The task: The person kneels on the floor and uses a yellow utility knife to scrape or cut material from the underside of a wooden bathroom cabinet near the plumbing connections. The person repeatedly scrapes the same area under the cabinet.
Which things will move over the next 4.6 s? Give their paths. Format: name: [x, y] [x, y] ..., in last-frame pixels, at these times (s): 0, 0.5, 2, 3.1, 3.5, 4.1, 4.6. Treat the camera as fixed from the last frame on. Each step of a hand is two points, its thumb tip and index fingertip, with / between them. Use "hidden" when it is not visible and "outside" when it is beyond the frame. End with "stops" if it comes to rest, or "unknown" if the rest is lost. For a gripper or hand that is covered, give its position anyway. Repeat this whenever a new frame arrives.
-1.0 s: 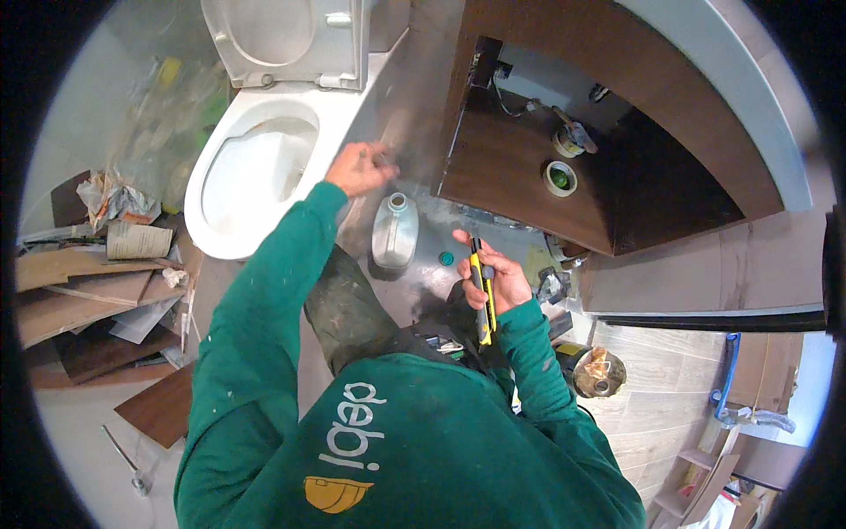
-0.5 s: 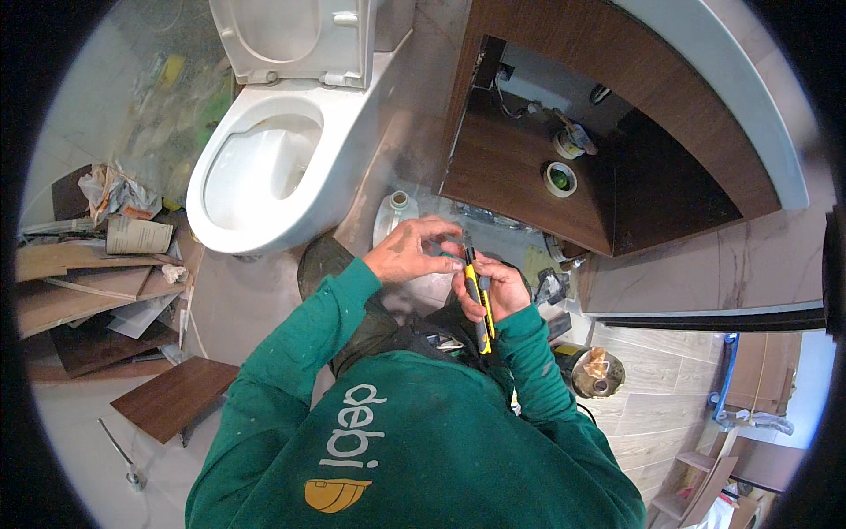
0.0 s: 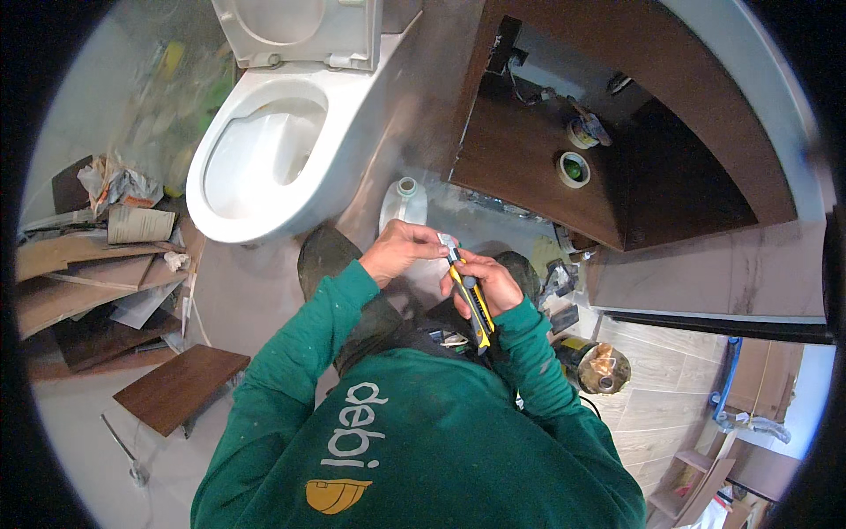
yellow and black utility knife: [469, 296] [468, 300] [468, 300] [455, 290] [451, 290] [448, 291] [447, 301]
left hand: [444, 251]/[447, 250] [437, 254]/[435, 259] [436, 257]/[442, 256] [428, 252]/[427, 253] [422, 249]/[422, 249] [413, 249]/[421, 249] [413, 255]/[423, 253]
right hand: [460, 262]/[442, 250] [461, 267]/[435, 267] [460, 270]/[443, 275] [447, 271]/[435, 264] [446, 274]/[433, 264] [443, 278]/[429, 266] [447, 278]/[424, 276]

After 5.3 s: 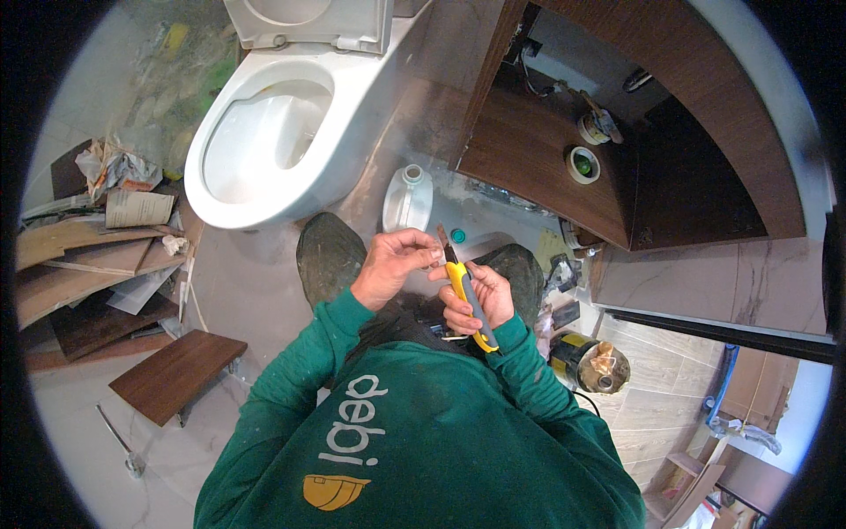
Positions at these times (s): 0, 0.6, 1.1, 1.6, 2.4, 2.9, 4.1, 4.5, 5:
yellow and black utility knife: [465, 291] [458, 291] [478, 292] [479, 290] [517, 279] [489, 242] [443, 220] [440, 217] [430, 214]
left hand: [434, 253]/[438, 249] [429, 250]/[430, 249] [386, 266]/[384, 273] [346, 266]/[345, 252] [450, 178]/[453, 172] [450, 179]/[453, 174] [366, 126]/[365, 110] stops
right hand: [475, 262]/[431, 273] [462, 265]/[436, 273] [487, 266]/[449, 281] [491, 262]/[461, 272] [538, 257]/[534, 249] [504, 217]/[509, 205] [452, 195]/[460, 185] [447, 190]/[454, 181] [443, 188]/[449, 179]

